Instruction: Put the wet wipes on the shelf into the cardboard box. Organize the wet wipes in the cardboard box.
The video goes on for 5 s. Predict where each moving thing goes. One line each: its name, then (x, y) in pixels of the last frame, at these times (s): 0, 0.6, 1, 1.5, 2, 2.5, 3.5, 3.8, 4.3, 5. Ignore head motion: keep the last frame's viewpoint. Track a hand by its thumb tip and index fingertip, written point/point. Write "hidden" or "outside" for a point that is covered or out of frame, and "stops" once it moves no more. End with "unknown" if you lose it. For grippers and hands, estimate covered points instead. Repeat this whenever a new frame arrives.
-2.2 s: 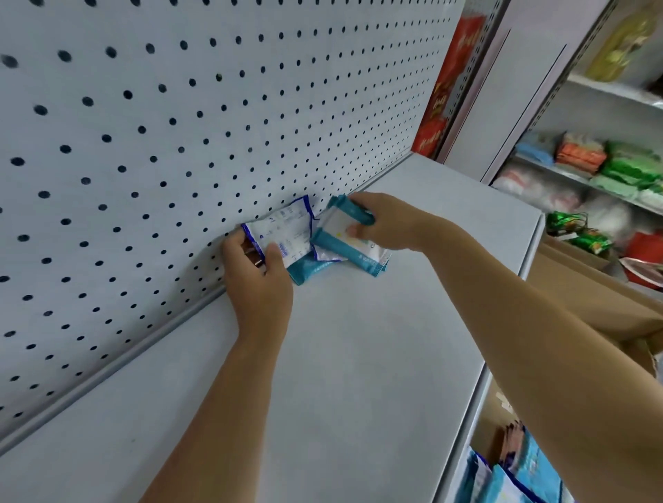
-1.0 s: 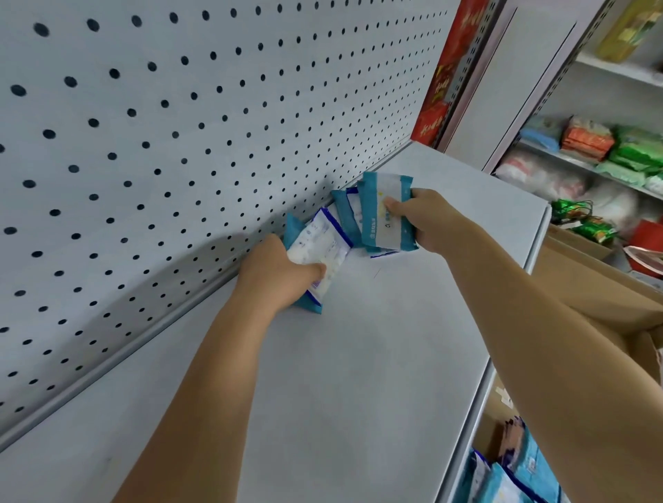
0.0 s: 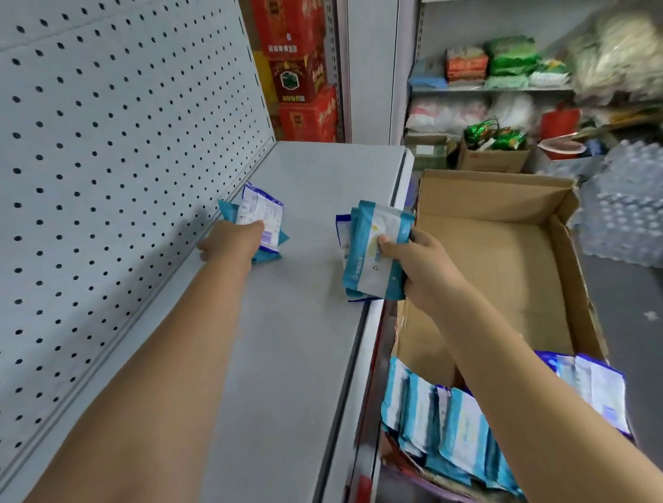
white and purple wipes pack: (260, 217) (429, 247) (448, 361) (449, 345) (445, 354) stops
small stack of teal wipes packs: (377, 251) (500, 316) (577, 429) (570, 409) (593, 409) outside outside outside outside (623, 206)
white and purple wipes pack: (344, 236) (467, 309) (544, 410) (539, 393) (553, 389) (607, 473) outside outside outside (649, 247)
teal wipes pack: (249, 232) (398, 261) (425, 349) hidden hidden hidden hidden hidden hidden hidden
left hand: (263, 219)/(242, 228) (423, 263)/(405, 251) (456, 359)/(418, 342) (451, 353)/(432, 339) (581, 367)/(567, 371) (662, 492)/(632, 459) outside outside outside (637, 236)/(624, 240)
right hand: (377, 239)/(381, 234) (504, 310)/(487, 300) (582, 420)/(575, 408) (578, 394)/(578, 392) (599, 401)/(583, 387) outside outside outside outside (627, 200)/(609, 202)

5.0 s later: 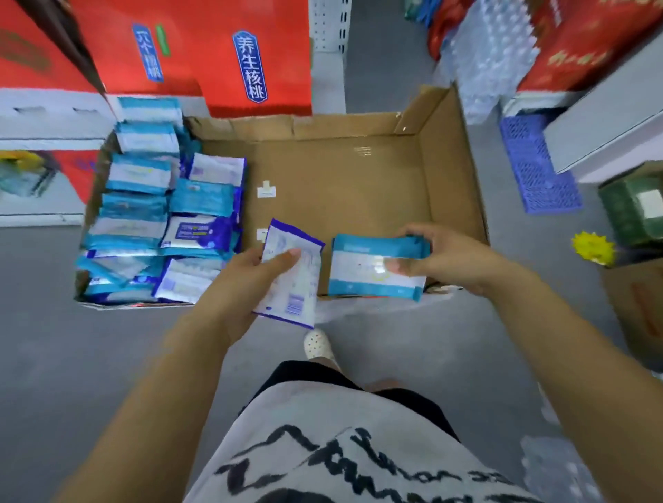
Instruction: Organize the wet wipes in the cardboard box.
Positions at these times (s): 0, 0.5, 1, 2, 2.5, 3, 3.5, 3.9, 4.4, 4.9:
white and purple wipes pack: (218, 171) (218, 171) (218, 171) (218, 171) (218, 171) (218, 171) (218, 171) (218, 171) (218, 166) (235, 173)
small stack of teal wipes packs: (378, 267) (377, 147) (382, 133) (390, 135) stops
white and purple wipes pack: (290, 274) (315, 233) (346, 221) (336, 202) (328, 197) (307, 203) (293, 141) (291, 133) (298, 130) (298, 130)
purple 75% alcohol wipes pack: (197, 233) (197, 233) (197, 233) (197, 233) (197, 233) (197, 233) (197, 233) (197, 233) (198, 238) (212, 209)
left hand: (298, 254)/(301, 250) (306, 214)/(312, 214) (337, 202)/(342, 200) (314, 182)/(317, 187) (314, 203)/(313, 203) (278, 203)/(267, 192) (220, 238)/(187, 234) (211, 228)/(161, 241) (195, 237)/(174, 252) (216, 219)/(207, 224)
right hand: (387, 267)/(388, 253) (380, 146)/(389, 135) (393, 135)/(411, 117) (349, 182)/(339, 185) (335, 193)/(339, 187) (310, 194)/(315, 192) (295, 133)/(296, 128) (276, 145)/(274, 130) (228, 168)/(240, 157) (252, 180)/(261, 179)

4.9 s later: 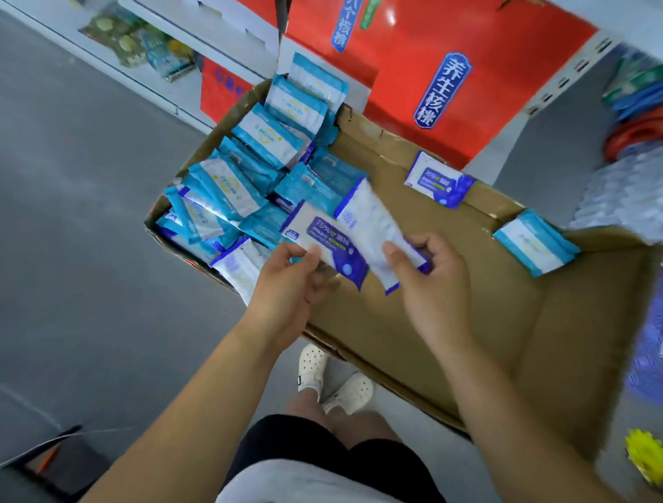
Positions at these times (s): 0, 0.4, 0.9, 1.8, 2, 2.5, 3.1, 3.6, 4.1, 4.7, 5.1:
white and purple wipes pack: (377, 232) (454, 360) (491, 405) (418, 187) (424, 177) hidden hidden hidden hidden hidden hidden
purple 75% alcohol wipes pack: (325, 243) (408, 327) (443, 368) (404, 184) (411, 175) hidden hidden hidden hidden hidden hidden
teal wipes pack: (308, 191) (308, 191) (308, 191) (308, 191) (308, 191) (317, 195) (273, 175) (293, 166) (408, 245) (419, 301) (329, 282)
teal wipes pack: (338, 171) (338, 171) (338, 171) (338, 171) (338, 171) (338, 171) (338, 171) (382, 180) (431, 252) (460, 301) (371, 317)
left hand: (321, 253)/(311, 258) (439, 335)/(414, 318) (489, 389)/(469, 357) (309, 198)/(314, 176) (312, 200)/(322, 172) (310, 206)/(300, 186) (284, 159)/(278, 175) (293, 166)/(318, 171) (407, 221)/(434, 237) (437, 265)/(454, 271) (357, 288)/(357, 274)
right hand: (388, 247)/(398, 251) (438, 420)/(453, 355) (507, 402)/(501, 375) (422, 195)/(428, 185) (430, 190)/(436, 176) (389, 176)/(394, 176) (348, 180)/(357, 175) (394, 182)/(398, 182) (400, 293)/(430, 247) (461, 313)/(474, 301) (383, 314)/(387, 267)

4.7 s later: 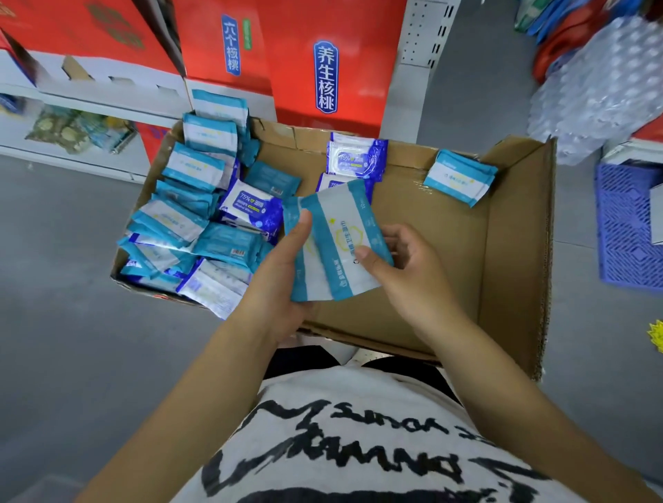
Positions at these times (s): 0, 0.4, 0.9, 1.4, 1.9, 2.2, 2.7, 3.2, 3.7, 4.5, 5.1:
teal wipes pack: (309, 249) (235, 259) (117, 286) (52, 257) (67, 243) hidden hidden hidden hidden hidden hidden
teal wipes pack: (347, 239) (285, 278) (155, 268) (100, 261) (113, 259) (100, 247) hidden hidden hidden hidden hidden
teal wipes pack with white stripe: (170, 221) (170, 221) (170, 221) (183, 222) (163, 217) (136, 250) (110, 273) (114, 271) (104, 259) hidden hidden
teal wipes pack with white stripe: hidden hidden hidden hidden (108, 210) (108, 210) (161, 224) (174, 227) (116, 231) (110, 259) (114, 229)
teal wipes pack with white stripe: (195, 167) (195, 167) (195, 167) (195, 167) (195, 167) (195, 167) (195, 167) (195, 167) (195, 167) (195, 167) (171, 163)
left hand: (314, 216)/(335, 217) (253, 255)/(266, 248) (143, 260)/(164, 254) (84, 262)/(95, 254) (91, 244)/(105, 240) (97, 229)/(129, 237) (89, 263)/(97, 262) (93, 260)/(95, 260) (63, 230)/(89, 242) (95, 244)/(105, 249) (101, 221)/(101, 222)
right hand: (355, 249)/(364, 236) (295, 273)/(291, 234) (149, 248)/(152, 232) (178, 232)/(207, 223) (165, 206)/(171, 202) (120, 221)/(129, 218) (163, 225)/(183, 211) (171, 243)/(200, 228) (124, 228)/(133, 212) (177, 180)/(187, 180) (181, 168)/(187, 158)

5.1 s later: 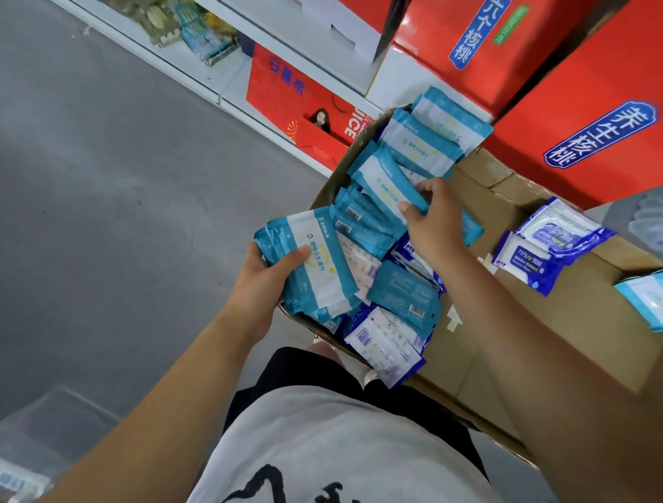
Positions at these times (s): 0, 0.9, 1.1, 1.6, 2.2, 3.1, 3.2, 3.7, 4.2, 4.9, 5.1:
teal wipes pack with white stripe: (390, 188) (345, 238) (343, 237) (338, 242) hidden hidden hidden hidden hidden hidden hidden
teal wipes pack with white stripe: (420, 144) (416, 145) (412, 145) (429, 159) (452, 312) (643, 339) (642, 327) (651, 327) (642, 340) stops
left hand: (308, 250)/(290, 238) (338, 218)/(315, 219) (330, 219)/(311, 220) (333, 224)/(311, 221) (478, 293)/(438, 264) (571, 330)/(554, 299) (543, 328)/(528, 295) (532, 332)/(517, 296) (490, 343)/(485, 322) (329, 288)/(330, 256) (331, 289)/(332, 253)
right hand: (404, 202)/(415, 189) (433, 157)/(439, 143) (427, 155)/(441, 139) (450, 162)/(457, 153) (515, 286)/(477, 283) outside (652, 328)/outside (652, 331)/outside (575, 369)/(590, 342) (392, 315)/(410, 283) (411, 302)/(418, 285)

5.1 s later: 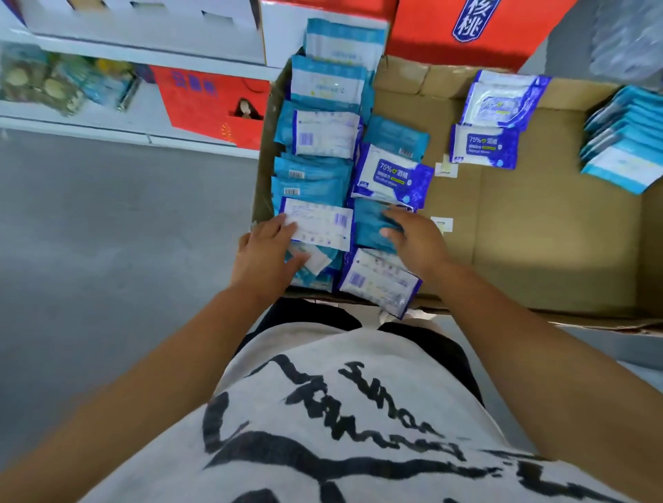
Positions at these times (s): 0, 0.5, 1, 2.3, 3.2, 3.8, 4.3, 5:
teal wipes pack: (377, 222) (360, 222) (299, 232) hidden hidden hidden hidden hidden
teal wipes pack: hidden hidden (383, 225) (280, 230) hidden hidden hidden hidden
teal wipes pack: (308, 192) (308, 192) (308, 192) (308, 192) (250, 243) (243, 255) (235, 237) hidden
teal wipes pack with white stripe: (314, 259) hidden hidden hidden (318, 250) (319, 263) (276, 270) (229, 277)
teal wipes pack with white stripe: hidden hidden hidden hidden hidden (261, 237) (261, 237) (292, 245)
left hand: (304, 252)/(292, 221) (346, 210)/(355, 212) (287, 221)/(295, 219) (270, 224)/(271, 221) (231, 241)/(230, 238) (225, 257)/(222, 250) (204, 245)/(236, 244) (217, 278)/(223, 279)
right hand: (384, 231)/(386, 214) (389, 210)/(378, 211) (374, 250)/(386, 222) (334, 189)/(332, 188) (321, 278)/(328, 273) (319, 282)/(338, 266) (281, 261)/(286, 232) (306, 248)/(320, 256)

